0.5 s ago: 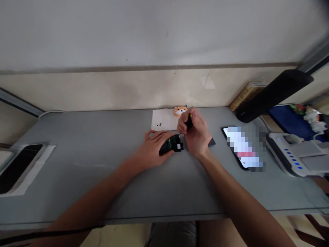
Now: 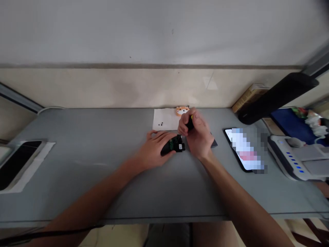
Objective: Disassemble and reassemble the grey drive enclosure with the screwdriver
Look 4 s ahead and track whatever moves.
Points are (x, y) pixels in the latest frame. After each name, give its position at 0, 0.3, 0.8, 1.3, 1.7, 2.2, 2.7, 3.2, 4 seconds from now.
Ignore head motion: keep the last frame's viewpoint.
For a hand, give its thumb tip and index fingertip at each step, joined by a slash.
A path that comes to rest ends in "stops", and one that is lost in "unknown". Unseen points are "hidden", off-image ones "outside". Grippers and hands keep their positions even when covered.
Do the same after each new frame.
black and yellow handled screwdriver: (189, 126) (191, 127) (188, 130) (190, 128) (190, 128) (195, 127) (179, 132) (184, 129) (190, 126)
left hand: (174, 150)/(177, 138) (173, 150)/(177, 139) (174, 150)/(177, 139) (174, 150)/(177, 139) (175, 151)/(177, 138) (167, 138)/(166, 142) (165, 137)/(163, 139) (167, 143)/(164, 144) (168, 143)/(166, 145)
right hand: (195, 110)/(190, 124) (196, 109)/(190, 124) (191, 112)/(187, 128) (197, 107)/(190, 124) (199, 106)/(192, 124) (216, 101)/(209, 118) (184, 114)/(183, 126) (198, 105)/(196, 121) (208, 101)/(205, 119)

